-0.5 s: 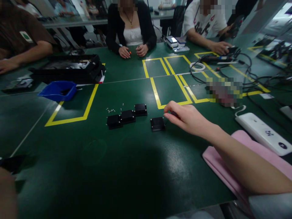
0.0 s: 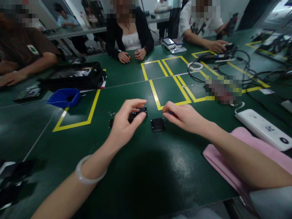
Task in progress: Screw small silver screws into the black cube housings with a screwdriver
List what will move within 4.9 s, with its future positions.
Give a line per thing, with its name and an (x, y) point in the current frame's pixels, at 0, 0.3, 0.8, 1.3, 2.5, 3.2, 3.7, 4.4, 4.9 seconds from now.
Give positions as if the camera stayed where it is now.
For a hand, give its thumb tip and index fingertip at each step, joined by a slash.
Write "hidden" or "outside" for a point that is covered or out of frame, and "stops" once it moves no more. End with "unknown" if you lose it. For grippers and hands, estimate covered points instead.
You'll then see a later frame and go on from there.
black cube housing: (158, 125) (158, 124) (152, 124) (149, 124) stops
left hand: (149, 118)/(149, 106) (159, 129)/(158, 119) (152, 127)/(155, 116) stops

